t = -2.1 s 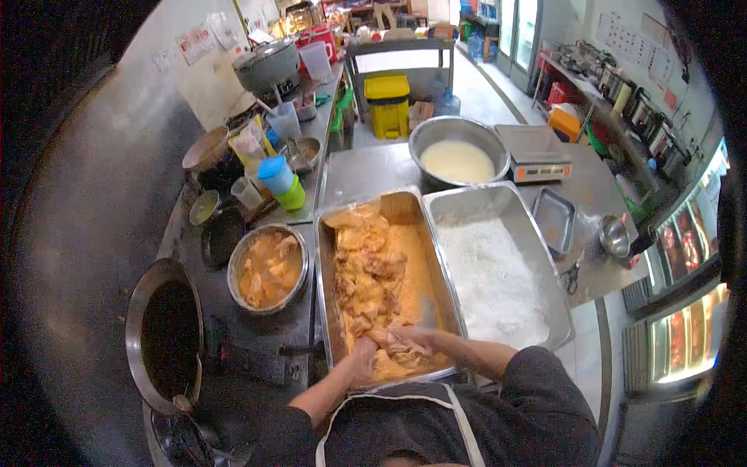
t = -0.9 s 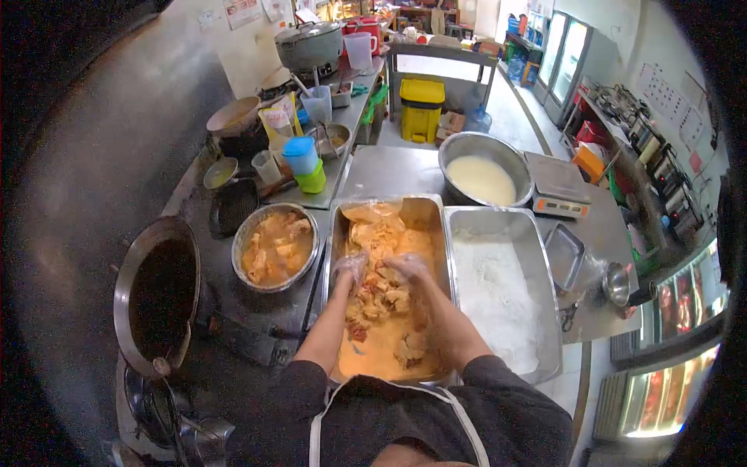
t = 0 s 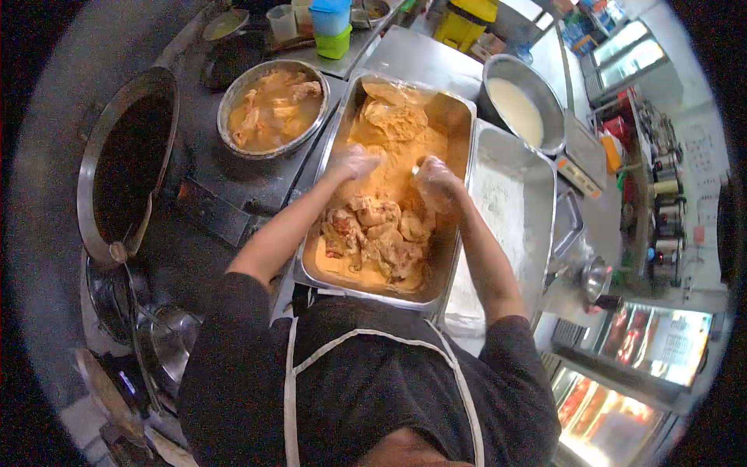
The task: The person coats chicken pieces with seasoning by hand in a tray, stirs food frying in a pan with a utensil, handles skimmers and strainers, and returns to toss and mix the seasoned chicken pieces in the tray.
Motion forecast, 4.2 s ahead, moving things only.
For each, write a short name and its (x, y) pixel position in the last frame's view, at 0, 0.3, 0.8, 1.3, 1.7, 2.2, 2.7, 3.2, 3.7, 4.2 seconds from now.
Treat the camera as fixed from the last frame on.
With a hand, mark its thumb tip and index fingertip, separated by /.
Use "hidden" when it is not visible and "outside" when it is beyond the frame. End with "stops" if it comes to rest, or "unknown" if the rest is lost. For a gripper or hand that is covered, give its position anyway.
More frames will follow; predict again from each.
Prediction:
batch of seasoned chicken pieces: (376, 236) (380, 228) (377, 238) (376, 238) (380, 225) (373, 240) (384, 209) (377, 216) (375, 252) (376, 251)
left hand: (380, 165)/(364, 169) (386, 161)/(377, 161) (369, 214)/(363, 208) (360, 201)/(368, 195) (370, 187)/(362, 189) (370, 227)/(364, 224) (385, 190)/(380, 154) (358, 166)/(369, 160) (379, 234)/(369, 211) (377, 219)/(373, 210)
right hand: (414, 178)/(419, 172) (396, 161)/(405, 160) (406, 191)/(400, 192) (394, 201)/(388, 202) (402, 212)/(418, 214) (383, 232)/(382, 236) (420, 194)/(420, 183) (383, 176)/(394, 172) (405, 227)/(410, 207) (389, 220)/(388, 205)

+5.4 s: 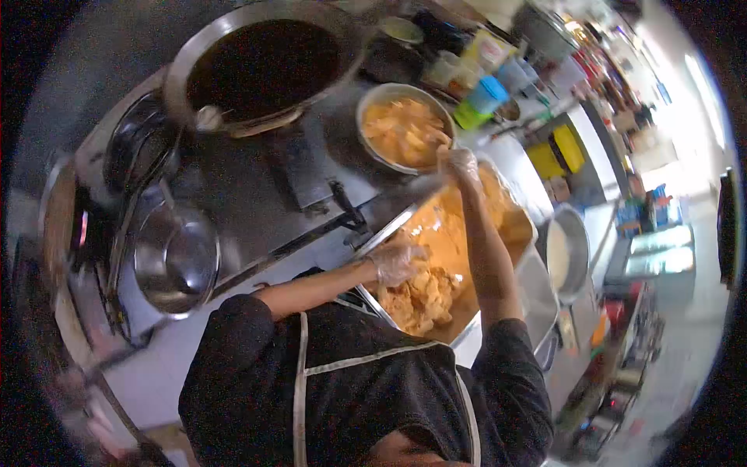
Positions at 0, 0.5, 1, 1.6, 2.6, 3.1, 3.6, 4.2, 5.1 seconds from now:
round metal mesh strainer: (405, 128) (408, 124) (410, 122) (435, 120) (515, 157) (526, 228) (498, 212) (510, 171) (402, 128)
batch of seasoned chicken pieces: (417, 297) (417, 297) (417, 297) (417, 297) (417, 297) (417, 297) (417, 297) (417, 297) (397, 290)
batch of marinated chicken pieces: (404, 132) (408, 125) (409, 126) (429, 126) (499, 157) (517, 229) (463, 233) (455, 241) (455, 241)
left hand: (417, 271)/(422, 257) (399, 260)/(400, 257) (395, 266)/(405, 257) (397, 263)/(407, 265) (446, 274)/(446, 253) (431, 290)/(439, 287) (433, 295)/(435, 294) (435, 297)/(428, 294) (423, 255)/(416, 248)
right hand: (445, 158)/(446, 155) (402, 144)/(404, 134) (434, 140)/(442, 134) (486, 131)/(486, 133) (566, 186)/(565, 188) (565, 233)/(570, 232) (532, 226)/(535, 215) (559, 194)/(567, 187) (466, 275)/(474, 276)

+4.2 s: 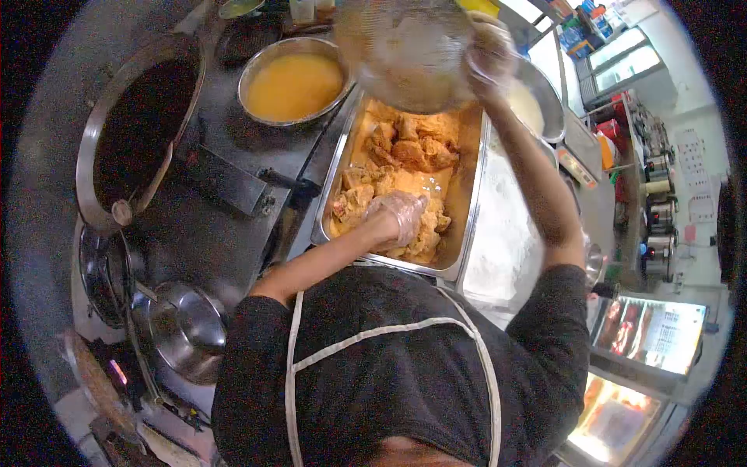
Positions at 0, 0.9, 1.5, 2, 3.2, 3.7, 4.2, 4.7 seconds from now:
round metal mesh strainer: (407, 49) (292, 80) stops
handful of coated chicken pieces: hidden hidden hidden hidden (301, 72) (323, 76) (312, 68) (286, 83)
left hand: (417, 211)/(410, 212) (386, 178)/(377, 176) (372, 193)/(367, 193) (387, 171)/(384, 179) (280, 41)/(288, 44) (288, 64)/(280, 60) (344, 69)/(337, 61) (270, 96)/(257, 93)
right hand: (468, 37)/(470, 24) (435, 172)/(445, 168) (406, 211)/(406, 203) (396, 183)/(384, 177) (286, 46)/(284, 50) (330, 50)/(328, 48) (346, 93)/(343, 69) (309, 85)/(309, 74)

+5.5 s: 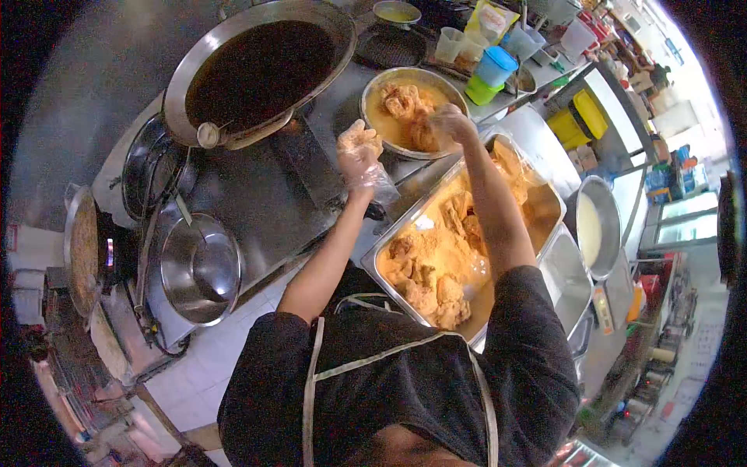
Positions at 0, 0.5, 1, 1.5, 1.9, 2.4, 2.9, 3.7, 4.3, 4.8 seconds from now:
handful of coated chicken pieces: (409, 113) (422, 116) (425, 107) (424, 115) (419, 109) (419, 109) (417, 113) stops
left hand: (373, 139)/(361, 125) (438, 137)/(433, 117) (420, 126)/(422, 109) (416, 125)/(422, 109) (441, 273)/(439, 230) (431, 274)/(427, 265) (446, 269)/(446, 240) (435, 276)/(433, 251) (428, 257)/(423, 243) (427, 263)/(425, 251)
right hand: (436, 129)/(435, 126) (450, 139)/(448, 129) (450, 114)/(444, 108) (450, 121)/(454, 117) (482, 278)/(487, 273) (447, 294)/(461, 274) (469, 176)/(470, 161) (428, 103)/(427, 102) (507, 195)/(509, 191) (500, 182)/(503, 182)

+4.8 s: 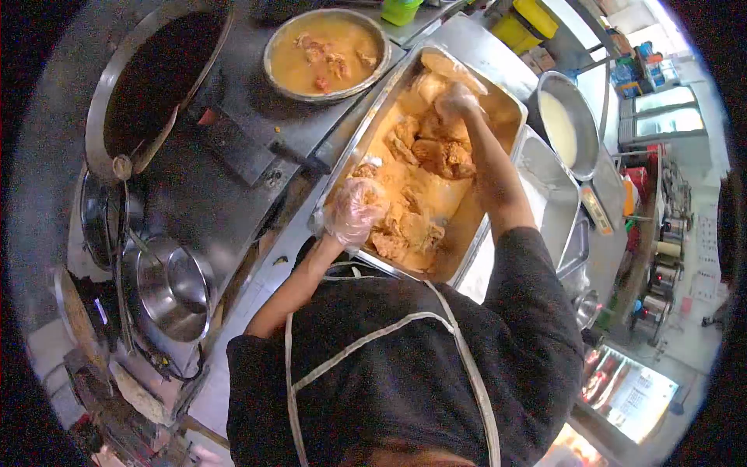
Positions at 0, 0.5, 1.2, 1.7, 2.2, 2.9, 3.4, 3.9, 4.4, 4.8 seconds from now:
round metal mesh strainer: (327, 55) (327, 55) (323, 53) (331, 53) (330, 31) (400, 30) (500, 107) (477, 108) (489, 107) (506, 90)
handful of coated chicken pieces: (328, 60) (328, 60) (323, 56) (339, 56) (333, 40) (389, 40) (496, 121) (470, 139) (434, 150) (414, 162)
left hand: (377, 207)/(372, 194) (380, 205)/(373, 191) (373, 200)/(367, 186) (373, 201)/(364, 189) (372, 202)/(368, 183) (380, 205)/(372, 187) (414, 233)/(398, 214) (396, 251)/(413, 227) (383, 253)/(386, 236) (391, 252)/(384, 237)
right hand: (443, 97)/(448, 97) (475, 130)/(477, 130) (373, 43)/(381, 41) (374, 47)/(382, 44) (385, 17)/(391, 23) (468, 29)/(472, 33) (568, 118)/(571, 119) (550, 123)/(545, 118) (562, 143)/(560, 132) (582, 130)/(599, 118)

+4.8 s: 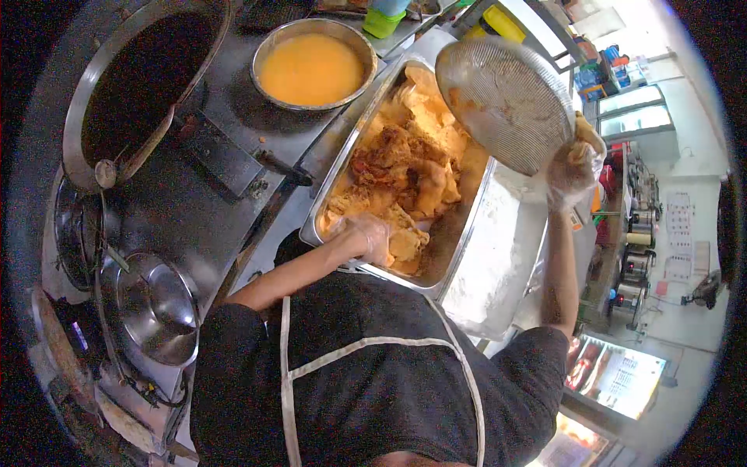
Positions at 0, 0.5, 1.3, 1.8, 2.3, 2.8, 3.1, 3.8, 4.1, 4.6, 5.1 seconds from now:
round metal mesh strainer: (505, 105) (336, 43) (314, 64) stops
batch of seasoned chicken pieces: (391, 237) (391, 237) (391, 237) (398, 246) (403, 236) (398, 238) (385, 236) (379, 235) (401, 220) (397, 87) (312, 64)
left hand: (384, 258)/(375, 244) (378, 246)/(372, 232) (385, 249)/(385, 218) (401, 258)/(416, 235) (384, 236)/(380, 227) (371, 222)/(371, 211) (374, 225)/(370, 207) (385, 217)/(387, 216) (397, 192)/(406, 197) (362, 45)/(392, 64) (305, 33)/(307, 36)
right hand: (565, 138)/(579, 128) (373, 49)/(382, 47) (419, 114)/(423, 105) (444, 139)/(434, 135) (390, 212)/(386, 201) (396, 253)/(392, 242) (400, 240)/(402, 237) (400, 233)/(390, 222) (429, 202)/(417, 201) (422, 102)/(406, 82) (328, 54)/(327, 53)

